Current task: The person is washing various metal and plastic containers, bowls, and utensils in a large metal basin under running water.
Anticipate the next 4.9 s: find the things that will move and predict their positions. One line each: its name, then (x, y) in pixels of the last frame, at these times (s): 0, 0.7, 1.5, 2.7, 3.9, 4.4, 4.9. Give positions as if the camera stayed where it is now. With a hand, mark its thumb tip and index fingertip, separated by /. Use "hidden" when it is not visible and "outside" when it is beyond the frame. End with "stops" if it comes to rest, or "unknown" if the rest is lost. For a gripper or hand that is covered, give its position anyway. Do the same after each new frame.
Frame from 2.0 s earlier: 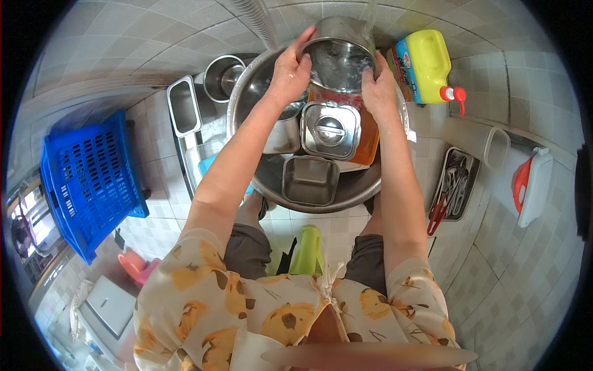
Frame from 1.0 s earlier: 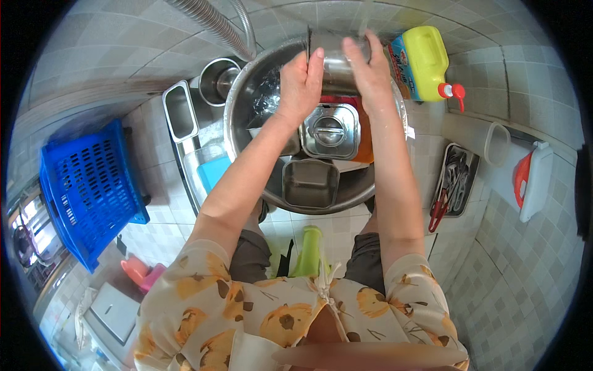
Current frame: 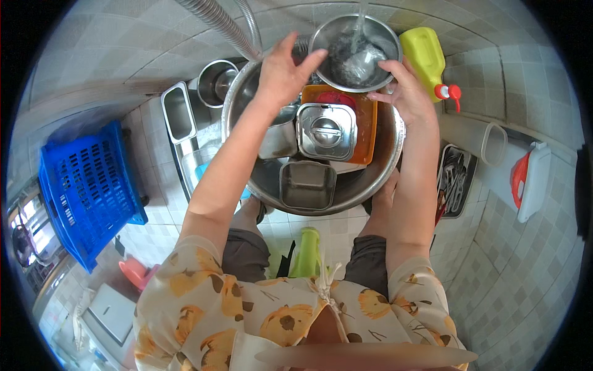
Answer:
round steel pot: (355, 54) (317, 71) (205, 84) (215, 83) stops
square steel lid with handle: (326, 131) (326, 131) (326, 131) (326, 131) (329, 109) (321, 113) (357, 79)
square steel food pan: (326, 136) (326, 136) (326, 136) (326, 136) (328, 116) (322, 120) (334, 123)
left hand: (327, 61)/(310, 43) (281, 84)/(275, 54) (202, 102)/(207, 105) (303, 97)/(296, 80) (309, 90)/(303, 89) (306, 91)/(297, 91) (302, 62)/(303, 66)
right hand: (379, 63)/(382, 48) (347, 98)/(353, 62) (338, 91)/(338, 72) (354, 102)/(358, 88) (356, 87)/(358, 88) (339, 100)/(336, 98) (355, 77)/(357, 74)

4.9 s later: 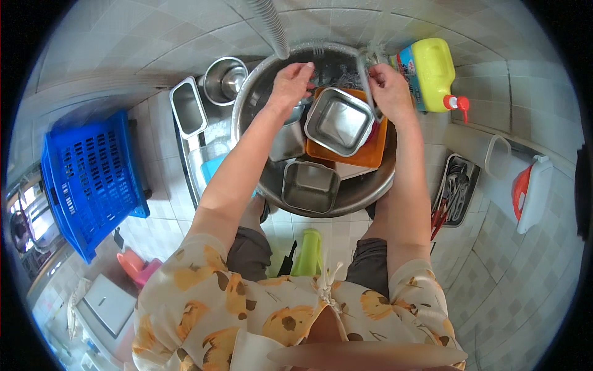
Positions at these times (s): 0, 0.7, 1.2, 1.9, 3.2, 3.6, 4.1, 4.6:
square steel lid with handle: (368, 85) (371, 59) (350, 59) (345, 87) (173, 108) (190, 112) hidden hidden
square steel food pan: (339, 122) (339, 122) (339, 122) (339, 122) (319, 118) (323, 118) (332, 119) (378, 76)
left hand: (312, 65)/(313, 69) (368, 87)/(369, 63) (331, 37)/(331, 49) (337, 111)/(357, 97) (175, 109)/(172, 110) (186, 107)/(180, 107) (279, 104)/(276, 90) (343, 69)/(342, 71)
right hand: (364, 83)/(367, 80) (380, 61)/(374, 54) (372, 60)/(369, 63) (370, 79)/(367, 63) (339, 89)/(338, 86) (346, 93)/(344, 91) (358, 106)/(363, 99) (402, 82)/(401, 87)

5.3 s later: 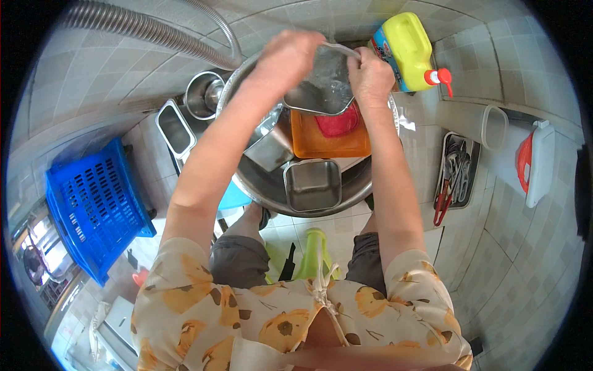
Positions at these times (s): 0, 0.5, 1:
square steel food pan: (322, 79) (314, 64) (329, 60)
left hand: (310, 48)/(318, 43) (289, 61)/(290, 61) (319, 37)/(296, 38)
right hand: (354, 55)/(358, 54) (353, 69)/(347, 61) (365, 67)/(358, 57)

